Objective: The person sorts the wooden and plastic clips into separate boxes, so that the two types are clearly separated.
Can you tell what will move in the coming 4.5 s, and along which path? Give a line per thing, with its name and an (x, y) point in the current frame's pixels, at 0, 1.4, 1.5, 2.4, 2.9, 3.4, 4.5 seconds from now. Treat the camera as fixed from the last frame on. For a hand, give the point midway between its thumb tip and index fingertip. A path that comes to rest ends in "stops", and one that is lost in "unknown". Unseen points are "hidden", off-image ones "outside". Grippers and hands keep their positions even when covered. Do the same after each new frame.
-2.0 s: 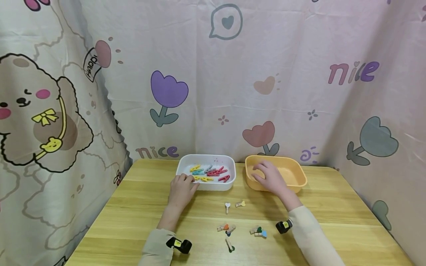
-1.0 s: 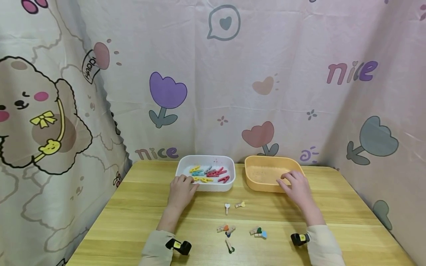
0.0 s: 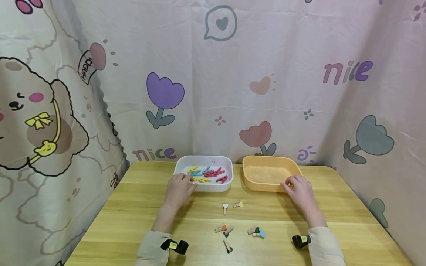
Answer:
wooden clip with white heart: (225, 208) (225, 207) (226, 207) (227, 209) (230, 204) (234, 195) (246, 169)
left hand: (190, 185) (220, 211) (221, 212) (217, 214) (221, 209) (226, 199) (237, 172)

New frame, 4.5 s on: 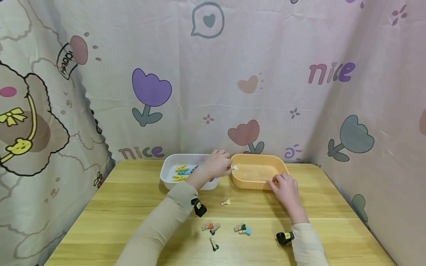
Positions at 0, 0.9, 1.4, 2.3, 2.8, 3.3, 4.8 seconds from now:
wooden clip with white heart: (234, 168) (244, 155) (246, 154) (244, 169) stops
left hand: (224, 170) (237, 158) (239, 155) (240, 156) (239, 161) (229, 177) (219, 204)

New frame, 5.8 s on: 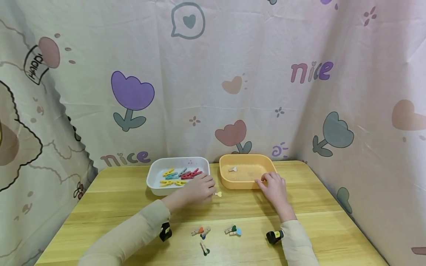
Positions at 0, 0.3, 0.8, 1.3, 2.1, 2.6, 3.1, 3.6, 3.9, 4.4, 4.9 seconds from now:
wooden clip with yellow heart: (218, 194) (222, 186) (228, 176) (228, 165) (226, 161) (227, 174) stops
left hand: (210, 195) (213, 188) (219, 177) (219, 168) (220, 164) (219, 164) (221, 167) (217, 174) (213, 180) (204, 195) (194, 209)

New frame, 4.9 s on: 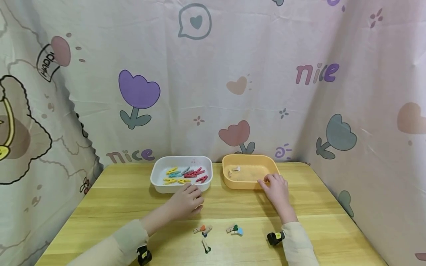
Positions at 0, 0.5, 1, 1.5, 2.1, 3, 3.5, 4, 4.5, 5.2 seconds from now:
wooden clip with orange heart: (200, 229) (200, 229) (201, 228) (202, 229) (202, 229) (203, 217) (206, 204) (210, 188) (216, 173) (229, 160)
left hand: (197, 207) (191, 226) (191, 232) (192, 233) (191, 232) (193, 221) (196, 207) (202, 188) (206, 174) (220, 163)

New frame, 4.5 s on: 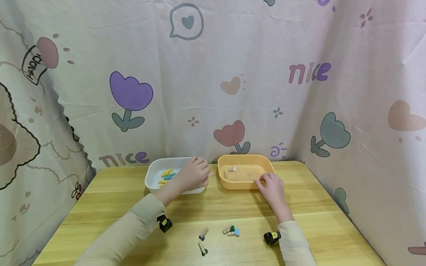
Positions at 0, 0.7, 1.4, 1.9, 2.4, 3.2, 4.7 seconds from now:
wooden clip with orange heart: (212, 174) (224, 161) (233, 157) (235, 160) (231, 171) stops
left hand: (202, 175) (215, 164) (225, 162) (228, 164) (228, 161) (225, 167) (206, 211)

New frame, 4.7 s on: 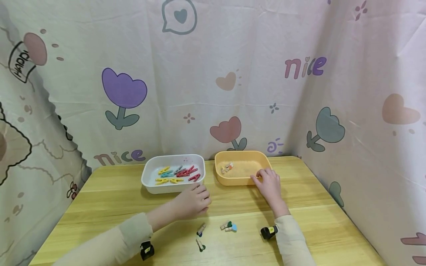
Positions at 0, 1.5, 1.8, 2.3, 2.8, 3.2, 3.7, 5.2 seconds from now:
wooden clip with navy heart: (201, 230) (203, 229) (204, 227) (210, 219) (215, 208) (217, 194) (221, 180) (232, 162)
left hand: (203, 208) (195, 233) (197, 229) (203, 221) (209, 210) (211, 197) (215, 182) (227, 163)

